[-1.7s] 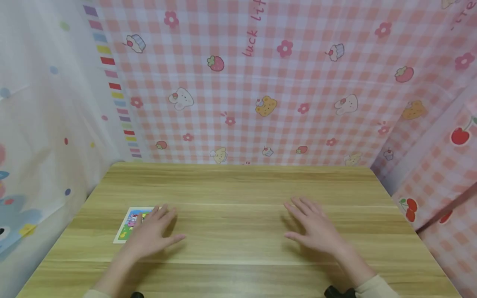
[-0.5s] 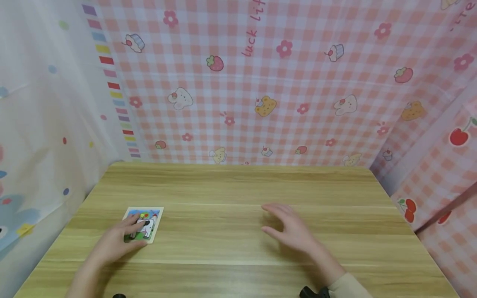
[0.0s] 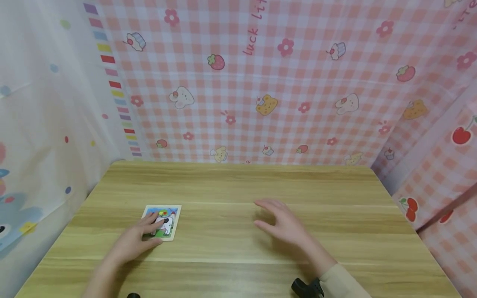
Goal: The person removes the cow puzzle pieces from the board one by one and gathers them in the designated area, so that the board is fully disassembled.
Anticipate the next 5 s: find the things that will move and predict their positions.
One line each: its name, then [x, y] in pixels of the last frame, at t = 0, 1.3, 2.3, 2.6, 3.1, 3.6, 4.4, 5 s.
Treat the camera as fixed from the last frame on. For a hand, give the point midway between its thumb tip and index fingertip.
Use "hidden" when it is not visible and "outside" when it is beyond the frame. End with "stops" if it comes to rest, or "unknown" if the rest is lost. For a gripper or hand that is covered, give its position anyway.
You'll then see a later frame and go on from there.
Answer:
wooden cow puzzle board: [159, 223] [241, 225] [248, 229] stops
blue and pink corner puzzle piece: [151, 211] [232, 214] [237, 218] stops
blue puzzle piece with colorful balloons: [162, 214] [242, 216] [247, 219] stops
blue corner puzzle piece with house: [173, 214] [253, 218] hidden hidden hidden hidden hidden hidden
left hand: [167, 227] [243, 230] [235, 218] stops
right hand: [253, 209] [252, 201] [244, 207] [239, 212] [234, 215] stops

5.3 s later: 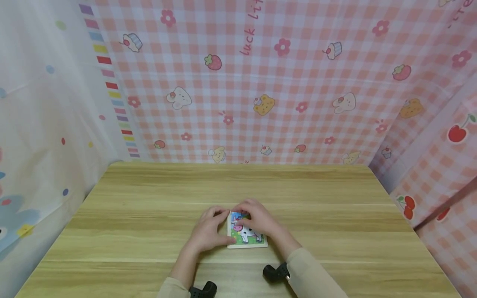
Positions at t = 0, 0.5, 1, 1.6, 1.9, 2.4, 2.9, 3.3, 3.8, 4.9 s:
blue and pink corner puzzle piece: [236, 217] [237, 217] [258, 212] [293, 214] [299, 213] stops
right hand: [233, 214] [234, 212] [254, 207] [289, 207] [294, 207] [296, 207] [295, 208] [296, 205] [286, 204] [244, 217]

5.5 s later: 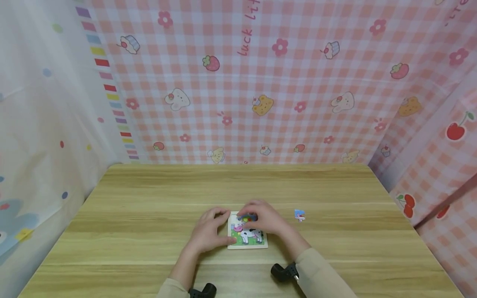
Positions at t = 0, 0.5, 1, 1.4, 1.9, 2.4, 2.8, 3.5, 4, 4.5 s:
blue puzzle piece with colorful balloons: [246, 219] [246, 218] [247, 219] [247, 219] [246, 218] [246, 218] [246, 218] [250, 215] [277, 211] [302, 212]
right hand: [238, 218] [238, 220] [239, 219] [239, 219] [240, 217] [242, 213] [243, 214] [248, 213] [273, 208] [297, 207]

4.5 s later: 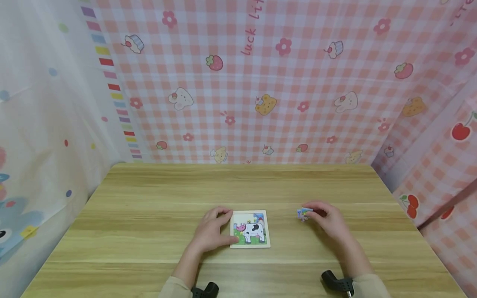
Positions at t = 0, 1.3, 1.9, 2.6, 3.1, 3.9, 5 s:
blue puzzle piece with colorful balloons: [305, 212] [315, 215] stops
right hand: [300, 207] [311, 210] [311, 210] [314, 207] [304, 204] [258, 218] [254, 222]

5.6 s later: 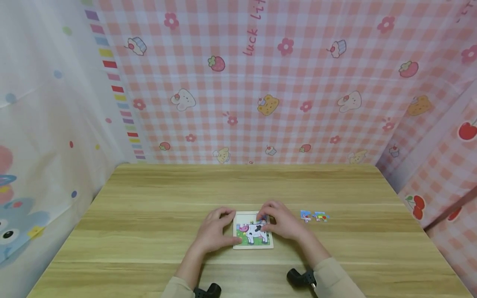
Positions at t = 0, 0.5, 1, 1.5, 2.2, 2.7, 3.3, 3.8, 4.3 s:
blue corner puzzle piece with house: [263, 219] [263, 218] [263, 217] [266, 216] [306, 212] [325, 214] [335, 216] stops
right hand: [257, 222] [258, 215] [259, 213] [263, 211] [301, 205] [320, 207] [329, 208] stops

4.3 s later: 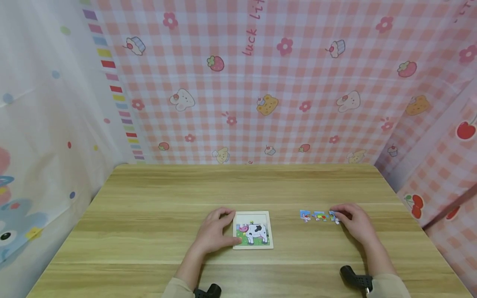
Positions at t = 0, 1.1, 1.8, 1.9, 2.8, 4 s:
right hand: [328, 208] [328, 205] [271, 213] [263, 215] [242, 226] [240, 225]

